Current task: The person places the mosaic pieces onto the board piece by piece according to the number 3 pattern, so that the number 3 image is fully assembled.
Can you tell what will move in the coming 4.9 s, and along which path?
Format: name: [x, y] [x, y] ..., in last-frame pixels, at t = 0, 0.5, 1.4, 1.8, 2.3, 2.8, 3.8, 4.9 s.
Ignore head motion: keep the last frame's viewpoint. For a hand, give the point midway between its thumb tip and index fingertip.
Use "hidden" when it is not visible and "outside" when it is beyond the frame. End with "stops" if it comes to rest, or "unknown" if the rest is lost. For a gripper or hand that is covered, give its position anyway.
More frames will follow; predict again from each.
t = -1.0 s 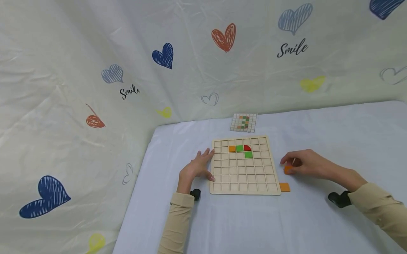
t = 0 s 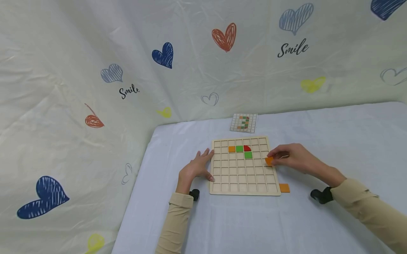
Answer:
orange square tile: [270, 161] [261, 160] [251, 161] stops
right hand: [276, 162] [267, 161] [256, 162] [254, 162] [255, 163] [256, 164] [271, 166] [305, 165]

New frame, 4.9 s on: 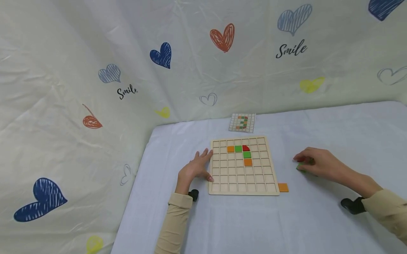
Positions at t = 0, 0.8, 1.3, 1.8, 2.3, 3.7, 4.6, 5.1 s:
green square tile: [301, 167] [302, 167] [300, 167] [295, 165] [288, 161] [253, 157] [241, 161] [241, 162]
right hand: [303, 166] [306, 170] [305, 169] [303, 166] [295, 163] [261, 158] [248, 161] [248, 163]

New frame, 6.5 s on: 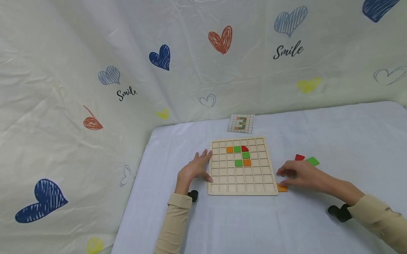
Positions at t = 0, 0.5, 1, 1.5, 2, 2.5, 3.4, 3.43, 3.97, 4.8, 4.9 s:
green square tile: [315, 169] [315, 169] [315, 169] [314, 169] [313, 170] [312, 171] [308, 175] [308, 175] [299, 170] [276, 164] [273, 164]
right hand: [284, 182] [286, 188] [287, 187] [290, 184] [306, 178] [317, 175] [313, 175] [313, 175] [307, 171] [284, 167] [281, 166]

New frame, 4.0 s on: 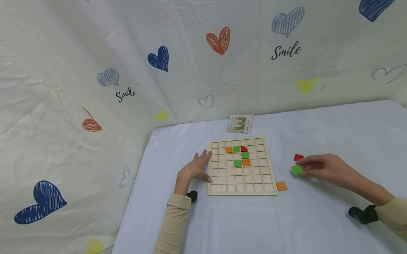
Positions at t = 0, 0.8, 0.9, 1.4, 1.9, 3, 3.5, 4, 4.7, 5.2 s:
green square tile: [297, 170] [274, 164] [272, 164] [259, 166] [250, 168] [247, 170] stops
right hand: [305, 171] [282, 167] [279, 166] [267, 167] [257, 168] [258, 169] [276, 168] [297, 160] [306, 157] [302, 157]

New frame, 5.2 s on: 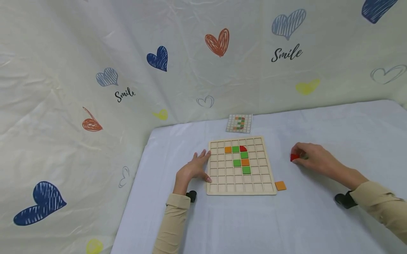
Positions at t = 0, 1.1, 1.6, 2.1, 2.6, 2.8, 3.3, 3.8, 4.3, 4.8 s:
red quarter-circle tile: [294, 157] [279, 161] [266, 166] [253, 173] [247, 178] stops
right hand: [299, 160] [285, 164] [270, 168] [258, 174] [252, 178] [251, 179] [249, 180] [250, 180] [256, 178] [273, 179]

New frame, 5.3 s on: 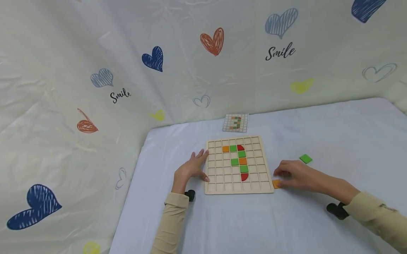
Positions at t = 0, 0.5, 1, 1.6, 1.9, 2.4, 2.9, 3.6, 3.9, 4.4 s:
green square tile: [306, 159] [306, 159] [306, 159] [306, 159] [306, 159] [306, 157] [300, 160] [284, 168] [277, 172] [262, 170]
right hand: [281, 182] [281, 186] [282, 186] [295, 171] [306, 163] [309, 161] [303, 159] [286, 166] [282, 170] [269, 171]

